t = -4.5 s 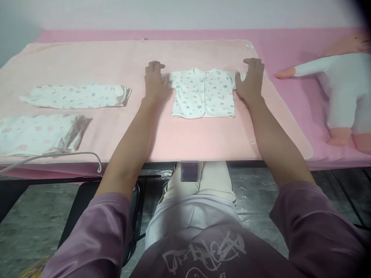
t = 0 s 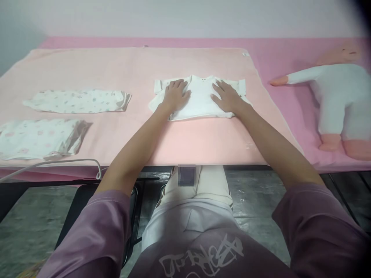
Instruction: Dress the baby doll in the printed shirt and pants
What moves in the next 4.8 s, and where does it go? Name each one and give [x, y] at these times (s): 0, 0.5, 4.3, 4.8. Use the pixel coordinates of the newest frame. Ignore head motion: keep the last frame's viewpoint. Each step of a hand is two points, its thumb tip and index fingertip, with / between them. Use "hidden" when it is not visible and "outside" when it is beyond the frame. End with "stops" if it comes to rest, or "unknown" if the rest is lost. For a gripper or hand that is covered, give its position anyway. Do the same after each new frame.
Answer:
white printed baby shirt: [201, 98] [201, 99] [180, 105] [180, 105]
baby doll: [343, 89] [343, 89] [251, 56] [206, 83]
left hand: [196, 86]/[189, 82] [186, 79]/[184, 77] [187, 31]/[190, 35] [162, 65]/[167, 71]
right hand: [210, 95]/[211, 84] [213, 78]/[217, 76] [356, 3]/[297, 51] [235, 76]/[246, 78]

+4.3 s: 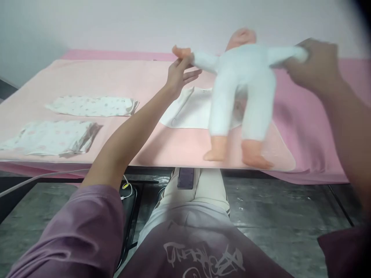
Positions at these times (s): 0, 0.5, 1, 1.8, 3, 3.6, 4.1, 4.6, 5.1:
baby doll: [245, 73] [206, 94] stops
left hand: [191, 53]/[193, 55] [168, 77]/[172, 83] [169, 94]/[170, 92] [171, 95]/[171, 94] [170, 95]/[171, 94] [171, 95]/[171, 96] [168, 172]/[171, 174] [175, 169]/[181, 166] [179, 174]/[187, 169]
right hand: [325, 39]/[286, 70] [233, 88]/[243, 90] [210, 188]/[214, 185] [193, 170]/[195, 175] [193, 170]/[195, 175] [190, 172]/[194, 175] [196, 174]/[195, 176] [188, 175]/[189, 173] [190, 176]/[191, 173]

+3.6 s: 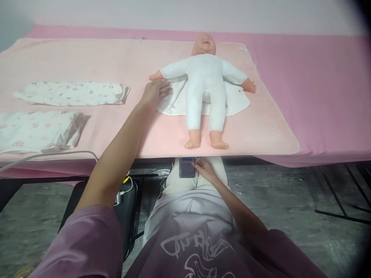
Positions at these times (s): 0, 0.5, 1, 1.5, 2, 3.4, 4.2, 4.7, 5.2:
left hand: [166, 78]/[166, 80] [169, 163]/[172, 165] [176, 160]/[181, 156] [180, 164]/[188, 159] [183, 165]/[189, 159] [188, 173]/[187, 158] [190, 171]/[186, 159] [183, 166]/[186, 159] [183, 166]/[187, 159]
right hand: [192, 161]/[196, 165] [198, 163]/[196, 166] [190, 165]/[190, 163] [192, 166]/[192, 163] [193, 165]/[195, 160] [193, 175]/[194, 158] [194, 172]/[194, 158] [185, 179]/[194, 158] [193, 173]/[194, 157]

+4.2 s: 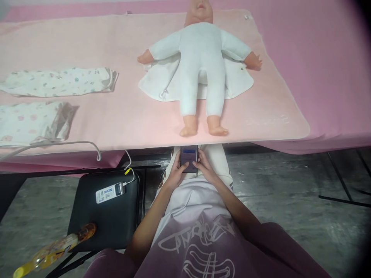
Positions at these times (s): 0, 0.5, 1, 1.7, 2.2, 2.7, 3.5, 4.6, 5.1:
left hand: [188, 161]/[184, 149] [181, 156]/[184, 149] [181, 156]/[185, 149] [188, 164]/[183, 149] [182, 158]/[185, 149] [183, 157]/[185, 149] [182, 158]/[186, 149] [182, 157]/[185, 149] [187, 158]/[185, 148]
right hand: [192, 161]/[193, 148] [184, 169]/[193, 147] [192, 163]/[193, 147] [194, 161]/[192, 147] [193, 162]/[192, 147] [190, 165]/[193, 147] stops

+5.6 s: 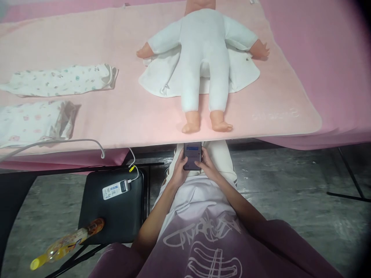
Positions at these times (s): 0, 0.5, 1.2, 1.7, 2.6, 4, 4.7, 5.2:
left hand: [188, 155]/[189, 147] [188, 158]/[189, 146] [189, 154]/[188, 146] [188, 155]/[189, 146] [187, 155]/[189, 146] [177, 158]/[178, 150] [183, 135]/[181, 134] [178, 146]/[179, 145]
right hand: [193, 160]/[195, 146] [194, 162]/[196, 145] [194, 161]/[195, 146] [193, 153]/[195, 149] [198, 154]/[196, 149] [192, 155]/[191, 149] [196, 148]/[195, 146] [191, 148]/[196, 146]

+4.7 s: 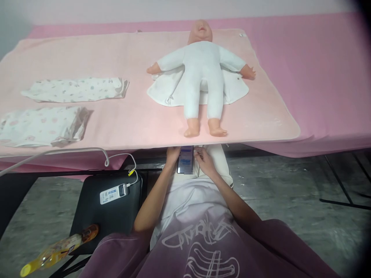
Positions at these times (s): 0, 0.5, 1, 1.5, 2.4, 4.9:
white printed baby shirt: [177, 89] [177, 89] [177, 89] [177, 89] [177, 89] [185, 81]
baby doll: [202, 64] [202, 64] [202, 64] [202, 64] [202, 64] [211, 61]
left hand: [184, 140]/[181, 139] [179, 151]/[179, 149] [179, 151]/[179, 150] [181, 151]/[180, 149] [161, 44]/[156, 46] [163, 49]/[160, 52]
right hand: [195, 152]/[194, 151] [191, 152]/[195, 151] [189, 155]/[194, 151] [195, 152]/[197, 152] [181, 58]/[186, 58] [175, 66]/[185, 57]

